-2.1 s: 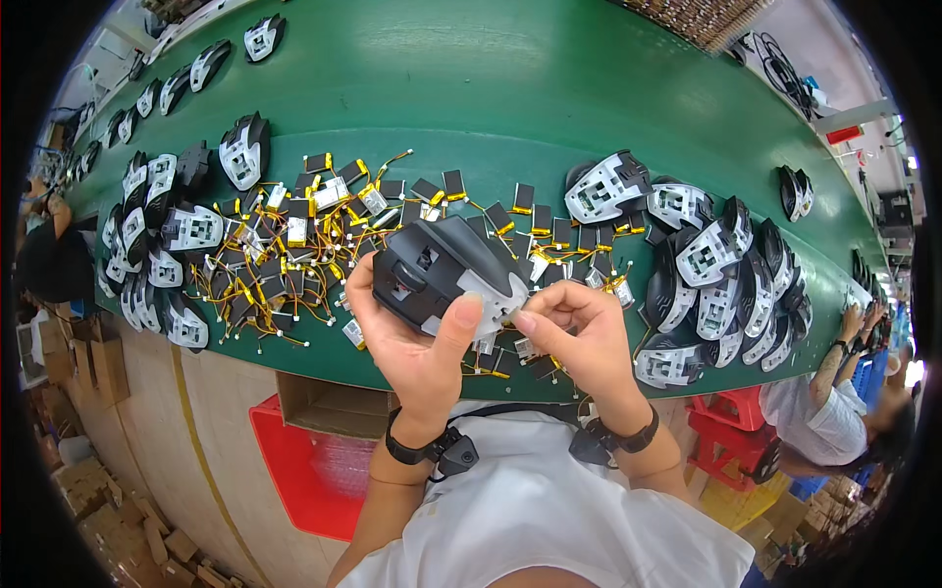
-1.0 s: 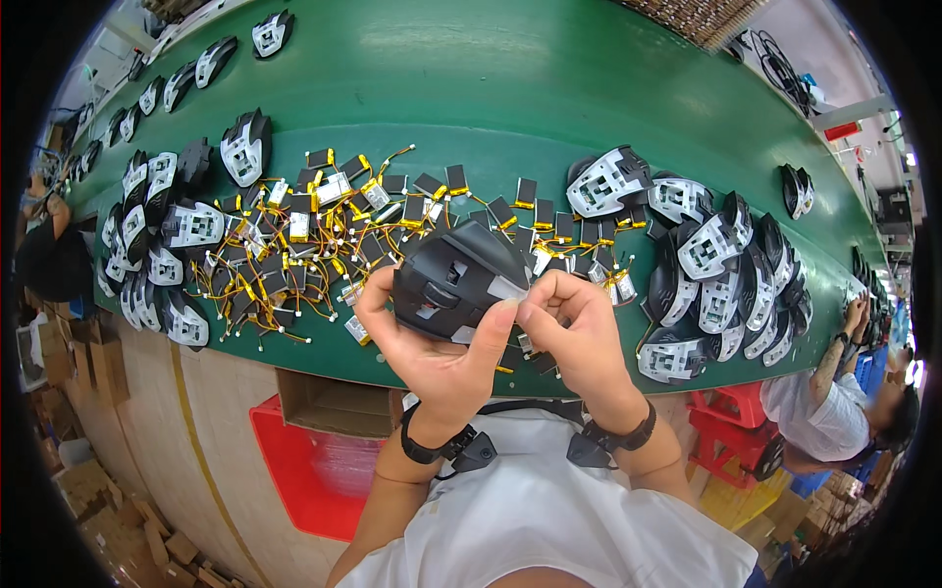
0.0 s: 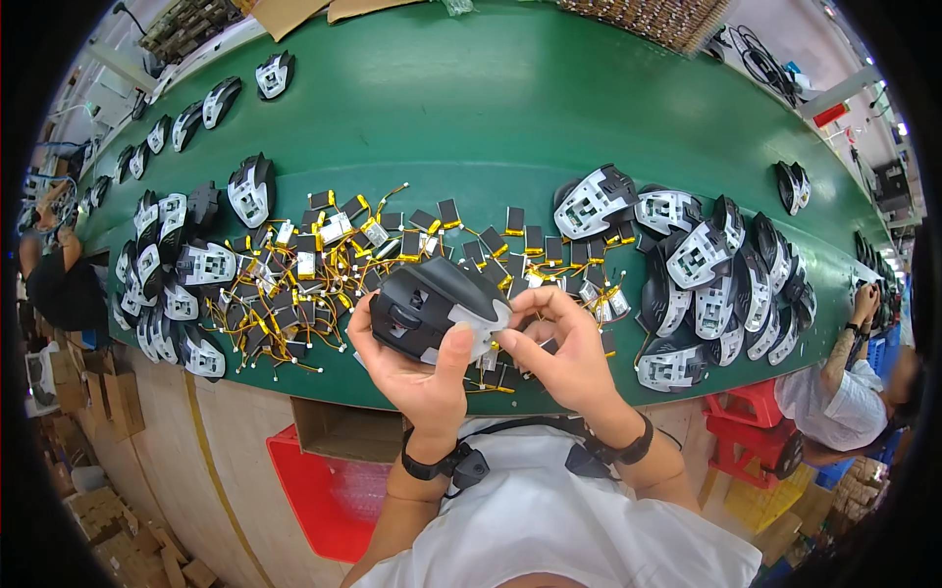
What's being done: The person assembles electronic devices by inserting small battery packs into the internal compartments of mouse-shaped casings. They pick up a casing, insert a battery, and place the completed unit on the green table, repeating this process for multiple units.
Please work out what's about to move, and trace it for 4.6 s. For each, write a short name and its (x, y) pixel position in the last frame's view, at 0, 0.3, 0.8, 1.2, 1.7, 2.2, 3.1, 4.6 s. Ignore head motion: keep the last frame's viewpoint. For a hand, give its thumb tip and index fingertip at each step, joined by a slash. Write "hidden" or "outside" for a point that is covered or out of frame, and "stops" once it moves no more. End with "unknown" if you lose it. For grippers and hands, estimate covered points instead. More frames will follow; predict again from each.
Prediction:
black and silver mouse casing: (439, 309) (442, 309) (459, 289) (448, 263) (457, 262) (444, 258) (421, 265) (461, 270)
small battery pack with wires: hidden (501, 353) (524, 341) (543, 331) (574, 294) (522, 312) (514, 340) (512, 314)
left hand: (470, 326)/(377, 292) (473, 328)/(380, 294) (500, 327)/(431, 277) (459, 291)/(430, 244) (470, 285)/(436, 244) (457, 283)/(428, 244) (459, 294)/(401, 254) (458, 294)/(454, 261)
right hand: (504, 337)/(508, 315) (505, 336)/(494, 311) (511, 322)/(500, 310) (526, 333)/(517, 303) (575, 303)/(585, 248) (523, 323)/(534, 301) (523, 345)/(504, 297) (508, 326)/(523, 315)

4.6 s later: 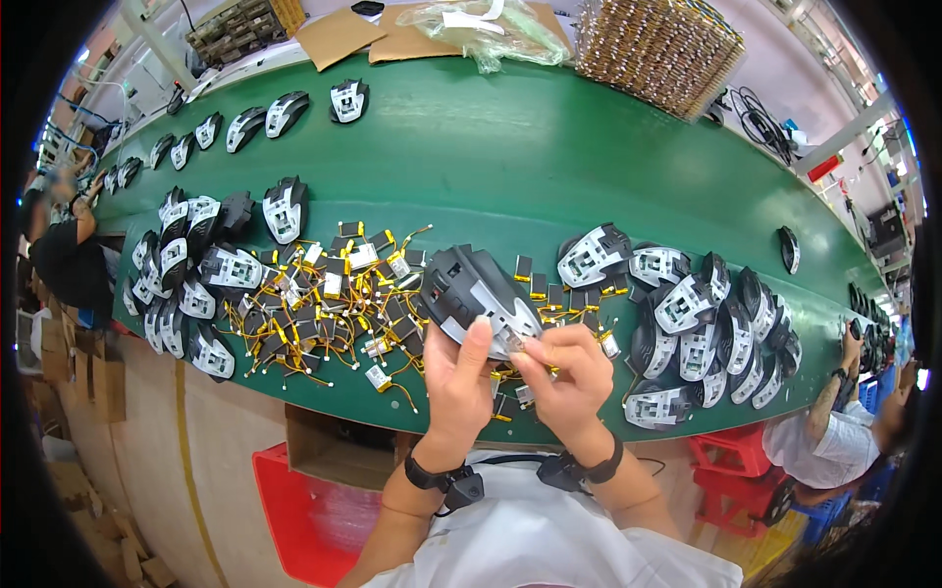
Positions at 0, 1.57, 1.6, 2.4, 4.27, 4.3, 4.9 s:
black and silver mouse casing: (478, 301) (479, 296) (480, 296) (469, 288) (528, 283) (529, 282) (538, 296)
small battery pack with wires: (518, 344) (512, 334) (513, 336) (500, 324) (567, 320) (569, 318) (579, 339)
left hand: (475, 321)/(472, 294) (476, 312)/(472, 287) (475, 312)/(471, 289) (461, 299)/(463, 275) (503, 321)/(484, 270) (504, 319)/(486, 269) (527, 330)/(496, 277)
right hand: (514, 354)/(528, 345) (523, 349)/(535, 336) (523, 350)/(535, 337) (530, 368)/(521, 337) (554, 350)/(559, 322) (559, 350)/(562, 320) (566, 348)/(589, 319)

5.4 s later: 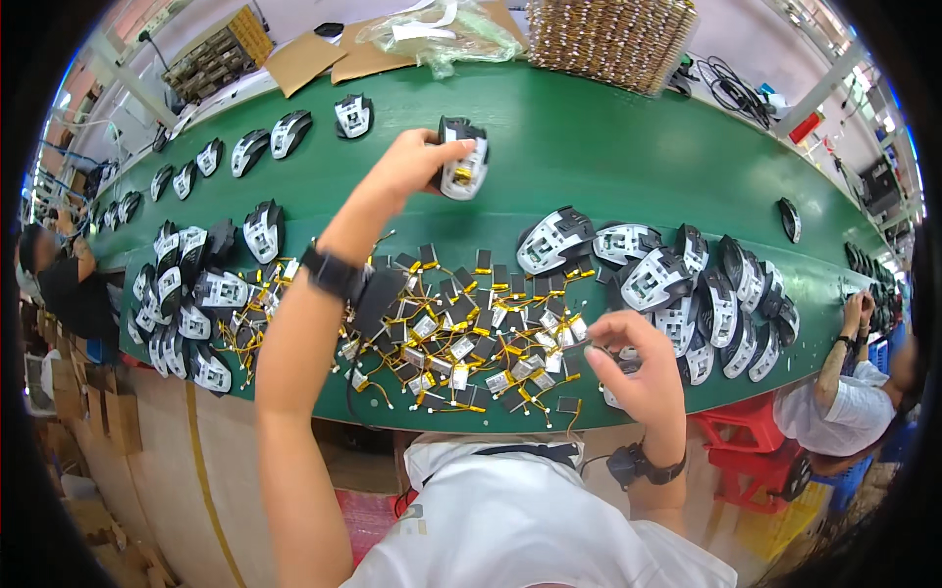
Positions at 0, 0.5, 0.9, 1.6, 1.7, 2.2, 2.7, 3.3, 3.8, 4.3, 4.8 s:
black and silver mouse casing: (461, 157) (490, 152) stops
small battery pack with wires: (462, 175) (498, 163) stops
black and silver mouse casing: (353, 116) (353, 116) (361, 112) (374, 99) (385, 114) (446, 319) (429, 320) (430, 322) (439, 323) (447, 333) (442, 333)
left hand: (473, 145)/(457, 153) (395, 110)/(348, 99) (385, 109)/(332, 107) (394, 101)/(387, 94) (377, 119)/(399, 100) (455, 347)/(446, 293) (456, 346)/(425, 306) (460, 345)/(431, 308) (471, 346)/(441, 314) (490, 356)/(447, 315) (472, 356)/(431, 319)
right hand: (590, 355)/(597, 334) (628, 385)/(623, 374) (602, 392)/(604, 386) (591, 354)/(577, 351) (568, 360)/(557, 354) (508, 375)/(513, 374) (496, 352)/(501, 349) (490, 350)/(501, 352) (499, 353)/(509, 352) (503, 353)/(516, 353) (504, 355)/(515, 337)

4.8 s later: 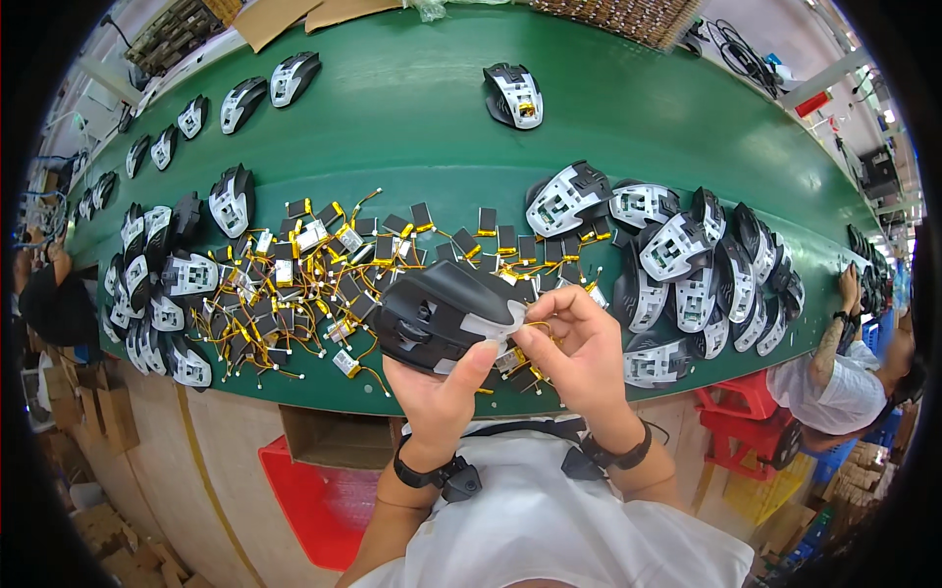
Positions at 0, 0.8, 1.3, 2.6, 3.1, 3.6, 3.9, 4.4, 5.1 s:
black and silver mouse casing: (449, 318) (439, 323) (417, 301) (448, 286) (430, 281) (427, 282) (448, 287) (458, 288) (487, 292)
small battery pack with wires: hidden hidden (554, 341) (578, 290) (508, 315) (501, 303) (497, 330) (503, 326) (526, 338)
left hand: (486, 344)/(433, 297) (490, 348)/(424, 306) (421, 317)/(390, 277) (414, 274)/(436, 250) (414, 297)/(403, 256) (409, 301)/(401, 260) (417, 285)/(432, 258) (441, 287)/(441, 260) (501, 320)/(472, 263)
right hand: (518, 334)/(529, 312) (502, 335)/(496, 316) (528, 354)/(528, 304) (579, 309)/(557, 271) (516, 320)/(520, 305) (503, 314)/(515, 293) (525, 347)/(506, 334) (535, 348)/(509, 328) (531, 342)/(552, 326)

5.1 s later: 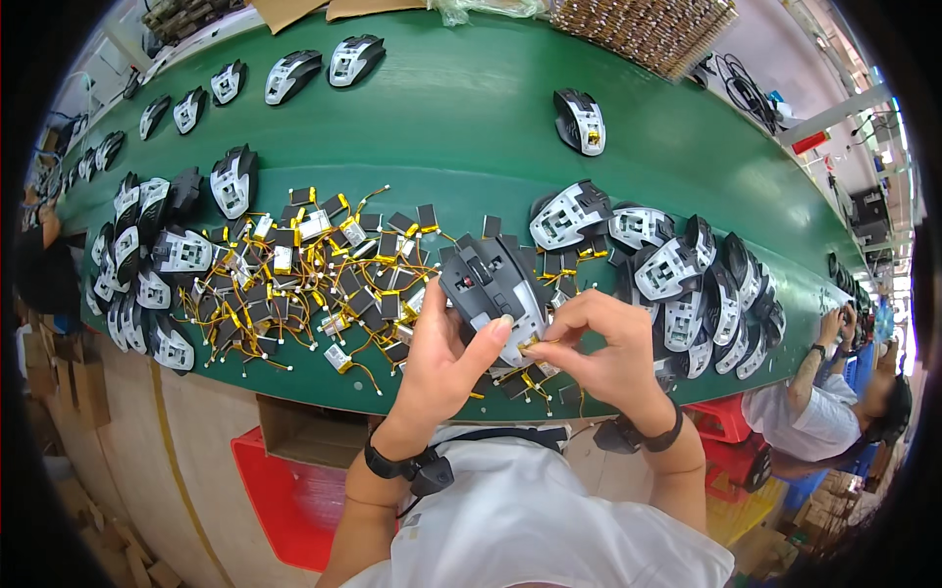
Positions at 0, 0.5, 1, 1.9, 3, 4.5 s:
black and silver mouse casing: (496, 297) (446, 272) (438, 255) (453, 263) (462, 273) (480, 284)
small battery pack with wires: (528, 345) (474, 297) (461, 271) (498, 293) (502, 310) (506, 334)
left hand: (509, 325)/(483, 268) (426, 280)/(438, 255) (411, 259)/(433, 249) (441, 288)/(428, 239) (453, 289)/(454, 247) (469, 298)/(473, 254)
right hand: (533, 349)/(554, 335) (513, 331)/(522, 315) (496, 345)/(515, 290) (516, 305)/(533, 285) (522, 336)/(528, 321) (528, 354)/(523, 314)

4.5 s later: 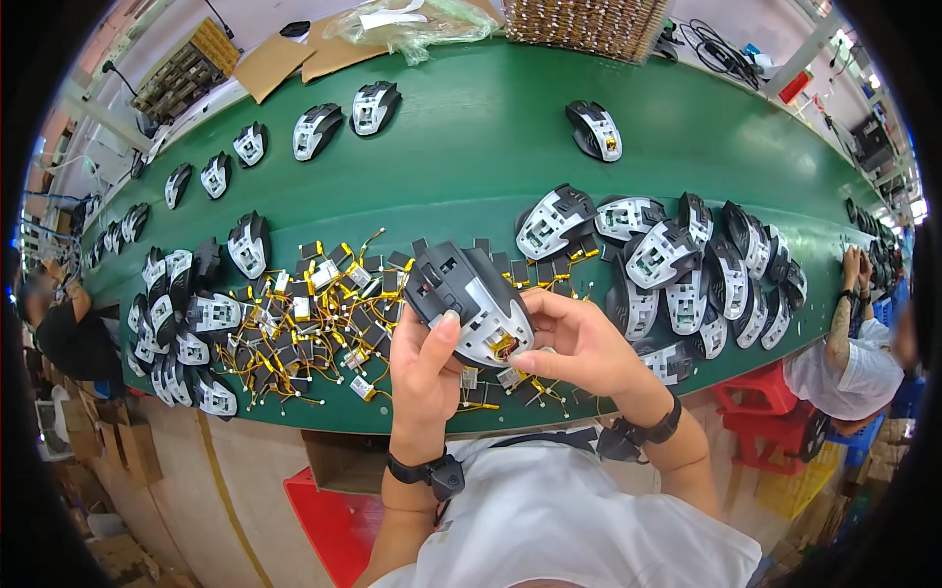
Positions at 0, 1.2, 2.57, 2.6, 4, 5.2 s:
black and silver mouse casing: (468, 304) (482, 133) (519, 131) stops
small battery pack with wires: (502, 345) (488, 156) (521, 139) stops
black and silver mouse casing: (375, 107) (375, 107) (388, 100) (388, 96) (452, 342) hidden
left hand: (449, 319)/(454, 278) (496, 108)/(482, 113) (405, 89)/(361, 84) (409, 79)/(365, 79) (447, 348)/(417, 303) (515, 397)/(508, 386)
right hand: (516, 360)/(508, 325) (593, 362)/(593, 326) (603, 417)/(609, 410) (604, 416)/(610, 411) (517, 400)/(528, 374) (526, 409)/(528, 395)

